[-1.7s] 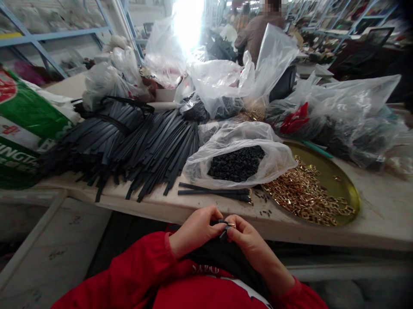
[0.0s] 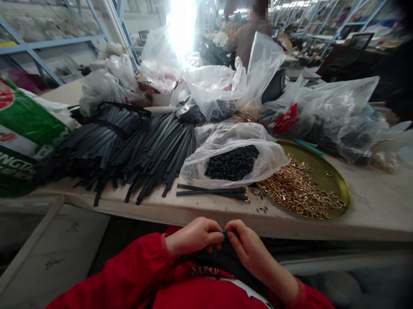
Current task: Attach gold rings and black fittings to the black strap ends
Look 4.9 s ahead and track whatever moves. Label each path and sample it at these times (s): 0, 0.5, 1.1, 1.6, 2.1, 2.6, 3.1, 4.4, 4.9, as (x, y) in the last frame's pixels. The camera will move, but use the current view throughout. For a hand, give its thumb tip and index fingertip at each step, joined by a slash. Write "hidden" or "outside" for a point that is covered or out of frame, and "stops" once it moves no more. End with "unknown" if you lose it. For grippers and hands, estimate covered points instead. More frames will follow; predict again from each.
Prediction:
black strap with gold ring: (223, 233) (230, 213) (227, 211) (222, 188) (211, 189) hidden hidden hidden hidden
black strap: hidden hidden hidden hidden hidden (192, 197) (218, 188) (203, 219) (209, 207)
small black fitting: hidden hidden hidden hidden hidden hidden (237, 168) (231, 190) (243, 188)
left hand: (223, 237)/(220, 247) (229, 212)/(224, 222) (227, 211)/(223, 219) (203, 185)/(201, 184) (166, 155)/(169, 157) (210, 211)/(212, 211) (219, 189)/(224, 198) (218, 202)/(227, 196) (208, 211)/(210, 216)
right hand: (230, 234)/(227, 234) (236, 215)/(230, 212) (231, 212)/(226, 209) (242, 184)/(243, 184) (241, 190)/(245, 184) (224, 206)/(221, 213) (236, 169)/(234, 169) (235, 191)/(235, 188) (245, 188)/(248, 189)

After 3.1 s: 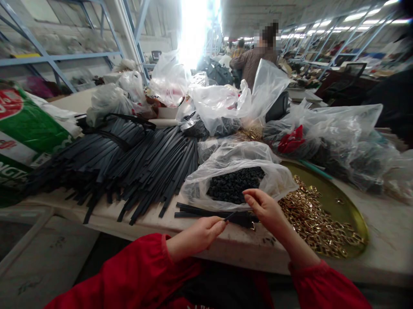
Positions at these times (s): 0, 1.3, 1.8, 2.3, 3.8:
black strap: (224, 221) (207, 262) (213, 243) (163, 221) (224, 251)
small black fitting: (245, 196) (239, 225) (253, 222) (254, 242) hidden
left hand: (226, 223)/(230, 232) (225, 242)/(235, 234) (212, 251)/(214, 255) (132, 194)/(132, 191) (224, 254)/(222, 254)
right hand: (244, 198)/(241, 196) (244, 228)/(244, 223) (255, 224)/(258, 223) (257, 248)/(258, 242) (229, 252)/(229, 259)

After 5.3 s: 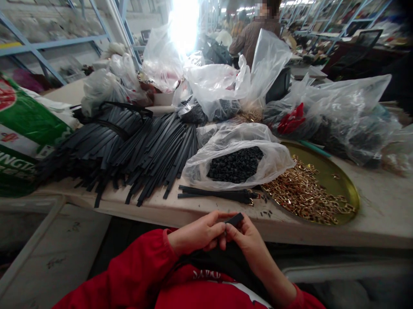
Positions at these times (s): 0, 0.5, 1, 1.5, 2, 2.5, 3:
black strap: (226, 225) (222, 210) (229, 206) (257, 199) (254, 199) (254, 206) (257, 231)
gold ring clasp: hidden hidden (301, 169) (287, 187) (262, 195) (265, 199) (259, 230)
left hand: (227, 225)/(233, 219) (225, 208)/(226, 213) (235, 206)/(233, 214) (265, 200)/(262, 210) (255, 203)/(255, 213) (261, 214)/(250, 215) (265, 233)/(251, 233)
right hand: (226, 223)/(228, 216) (283, 174)/(286, 169) (303, 172)/(300, 170) (295, 190)/(291, 185) (266, 197)/(263, 201) (268, 206)/(265, 205) (264, 222)/(257, 226)

